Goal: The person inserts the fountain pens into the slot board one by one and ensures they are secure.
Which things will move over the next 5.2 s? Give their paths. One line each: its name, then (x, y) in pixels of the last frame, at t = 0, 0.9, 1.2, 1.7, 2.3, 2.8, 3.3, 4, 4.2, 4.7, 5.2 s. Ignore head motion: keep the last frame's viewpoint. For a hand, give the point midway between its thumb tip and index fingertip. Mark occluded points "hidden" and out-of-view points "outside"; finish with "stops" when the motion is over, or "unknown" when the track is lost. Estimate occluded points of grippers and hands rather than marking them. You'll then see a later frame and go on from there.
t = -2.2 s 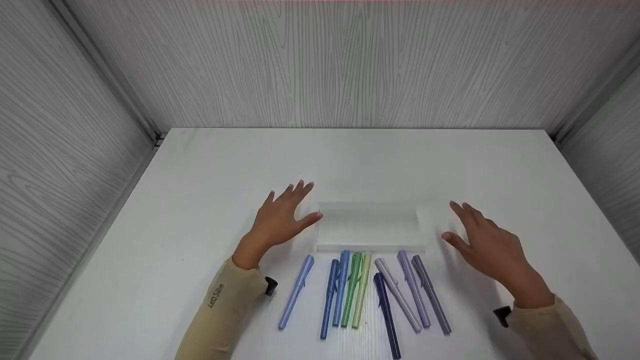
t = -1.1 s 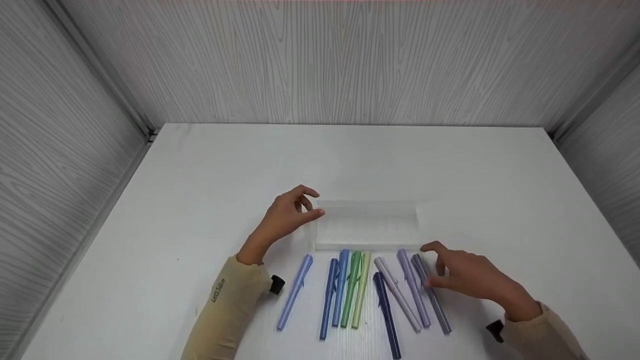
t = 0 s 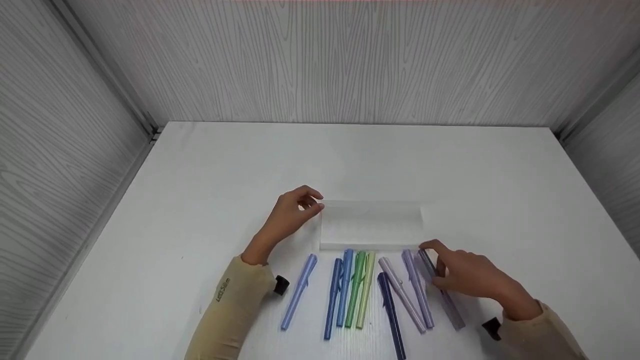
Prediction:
dark purple fountain pen: (441, 289) (434, 228) (436, 216) (436, 204) (433, 207) (429, 212) stops
right hand: (421, 259) (428, 201) (433, 189) (436, 179) (433, 183) (426, 190) (424, 190) (434, 193) (434, 203) (420, 235) (409, 253)

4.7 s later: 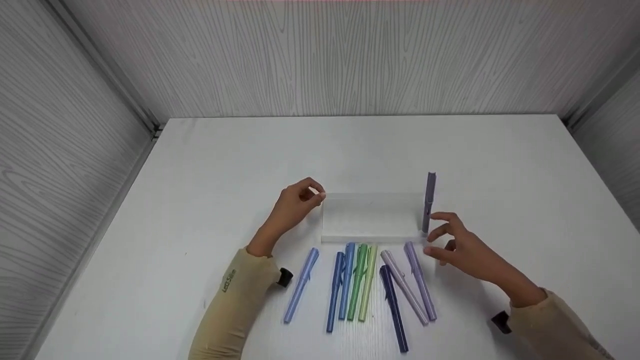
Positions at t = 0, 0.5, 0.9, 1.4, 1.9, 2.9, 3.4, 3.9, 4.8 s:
lavender fountain pen: (420, 281) (420, 281) (420, 281) (420, 281) (422, 283) (429, 279) (432, 246) (428, 218) (423, 203)
right hand: (422, 228) (411, 246) (406, 252) (403, 254) (404, 256) (410, 247) (422, 219) (426, 195) (424, 182)

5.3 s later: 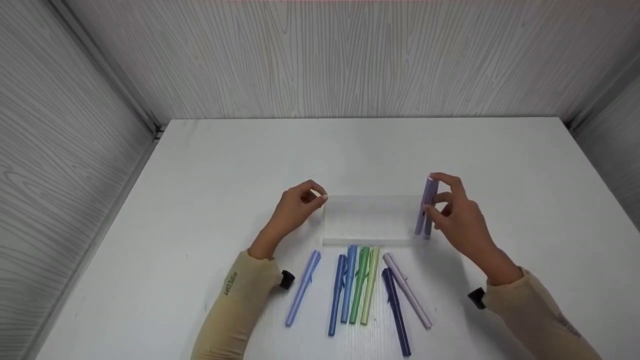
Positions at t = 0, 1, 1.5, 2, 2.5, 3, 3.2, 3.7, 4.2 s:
right hand: (424, 188) (422, 192) (421, 192) (423, 188) (422, 185) (421, 184) (421, 186) (410, 212) (394, 239)

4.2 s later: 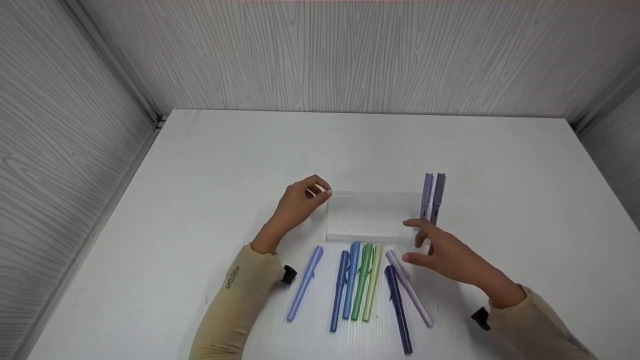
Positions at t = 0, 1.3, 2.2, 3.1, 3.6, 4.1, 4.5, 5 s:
pale pinkish lilac fountain pen: (410, 288) (410, 288) (413, 285) (417, 242) (421, 214) (422, 204) stops
right hand: (398, 237) (387, 260) (390, 260) (404, 214) (416, 190) (420, 179) (419, 178) (414, 180)

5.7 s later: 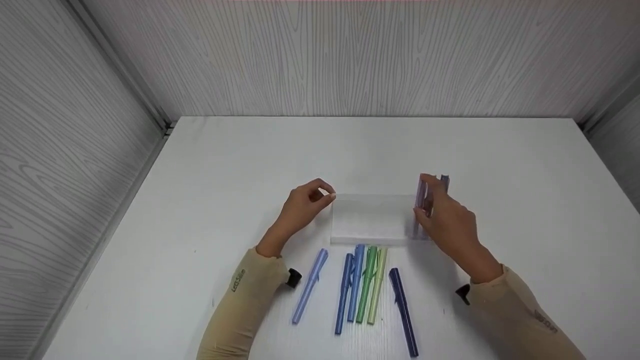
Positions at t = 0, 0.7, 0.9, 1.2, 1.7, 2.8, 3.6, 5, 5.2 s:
navy blue fountain pen: (404, 312) (404, 312) (404, 312) (404, 312) (404, 312) (404, 312) (404, 312) (409, 298) (411, 289)
right hand: (413, 189) (413, 187) (413, 187) (415, 187) (409, 196) (390, 264) (384, 275) (392, 267) (395, 258)

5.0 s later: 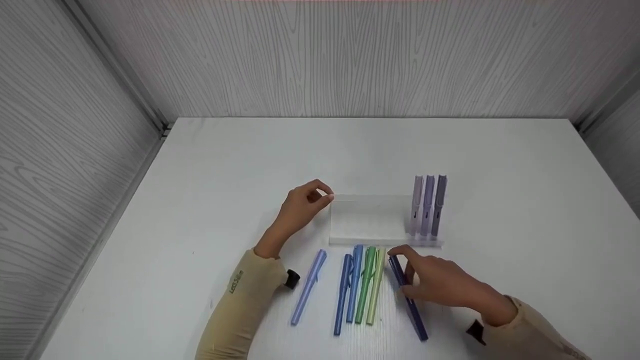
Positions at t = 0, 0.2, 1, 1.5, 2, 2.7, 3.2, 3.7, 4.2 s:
navy blue fountain pen: (408, 298) (410, 288) (411, 242) (413, 217) (413, 208) (409, 207) stops
right hand: (390, 267) (394, 258) (405, 216) (413, 194) (416, 185) (410, 188) (405, 193) stops

